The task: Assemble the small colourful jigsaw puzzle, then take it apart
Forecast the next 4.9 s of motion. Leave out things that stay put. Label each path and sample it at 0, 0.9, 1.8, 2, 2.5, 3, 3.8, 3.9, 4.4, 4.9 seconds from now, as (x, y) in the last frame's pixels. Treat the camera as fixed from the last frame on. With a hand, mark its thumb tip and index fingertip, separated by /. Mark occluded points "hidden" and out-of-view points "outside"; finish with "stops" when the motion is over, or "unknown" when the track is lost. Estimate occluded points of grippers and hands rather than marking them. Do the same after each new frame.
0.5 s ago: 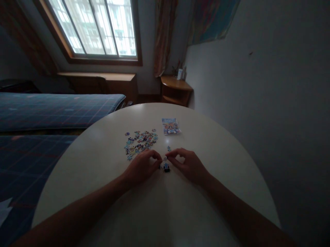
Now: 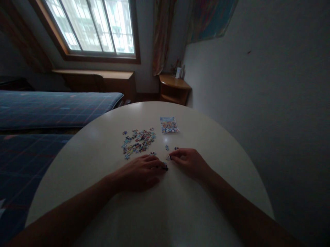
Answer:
dark navy puzzle piece: (171, 157) (170, 163) (175, 169) stops
left hand: (159, 180)/(167, 175) (157, 184)/(168, 177) (158, 187)/(172, 174) (158, 189)/(172, 176) (156, 173)/(161, 174) (149, 157)/(152, 157) (140, 152)/(143, 151) (143, 158)/(145, 154) (144, 160)/(147, 155) (146, 161)/(143, 158)
right hand: (172, 157)/(168, 156) (173, 164)/(167, 163) (178, 153)/(175, 147) (177, 153)/(175, 149) (178, 156)/(176, 152) (177, 156)/(174, 153) (182, 147)/(179, 145) (182, 147)/(179, 145) (180, 148)/(178, 145) (168, 166)/(163, 154)

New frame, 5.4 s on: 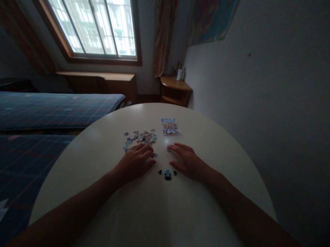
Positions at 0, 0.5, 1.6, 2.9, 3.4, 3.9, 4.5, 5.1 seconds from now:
light blue puzzle piece: (168, 150) hidden hidden (172, 154) (173, 154) (173, 154) (175, 150) (174, 150)
left hand: (155, 161)/(154, 159) (154, 149)/(156, 140) (158, 160)/(166, 157) (161, 154)/(164, 156) (159, 155)/(164, 156) (160, 157)/(167, 157) stops
right hand: (171, 162)/(167, 148) (172, 162)/(166, 153) (174, 159)/(169, 156) (172, 158)/(171, 151) (172, 159)/(171, 153) (172, 159)/(170, 155) (176, 149)/(172, 148) (176, 149)/(171, 147)

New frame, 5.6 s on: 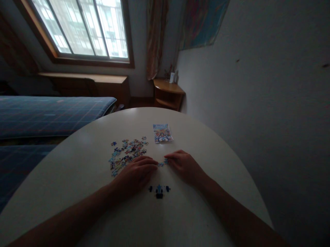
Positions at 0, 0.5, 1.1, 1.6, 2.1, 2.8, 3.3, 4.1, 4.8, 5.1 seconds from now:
light blue puzzle piece: (166, 161) (165, 161) (162, 163) (160, 165) (159, 165) (159, 165) (160, 165) (163, 165) (166, 165) (166, 165)
sky blue puzzle piece: (161, 165) (162, 164) (157, 163) (156, 165) (156, 165) (156, 165) (156, 165) (156, 168) stops
left hand: (152, 171)/(159, 170) (151, 171)/(160, 168) (152, 163)/(153, 166) (152, 164)/(152, 167) (152, 164)/(152, 167) (153, 167)/(153, 169) (154, 171)/(156, 170) (153, 170)/(155, 171) (123, 150)/(123, 146) (128, 148)/(130, 144)
right hand: (168, 160)/(163, 158) (168, 159)/(163, 157) (163, 161)/(161, 158) (163, 166)/(160, 163) (161, 166)/(160, 165) (161, 166)/(160, 164) (160, 168)/(159, 164) (165, 166)/(163, 165) (178, 159)/(173, 160) (178, 157)/(173, 158)

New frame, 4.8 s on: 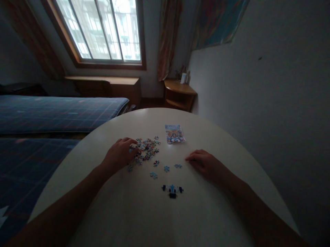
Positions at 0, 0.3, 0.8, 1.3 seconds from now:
left hand: (138, 148)/(137, 145) (142, 147)/(143, 143) (143, 148)/(143, 145) (143, 147)/(143, 147)

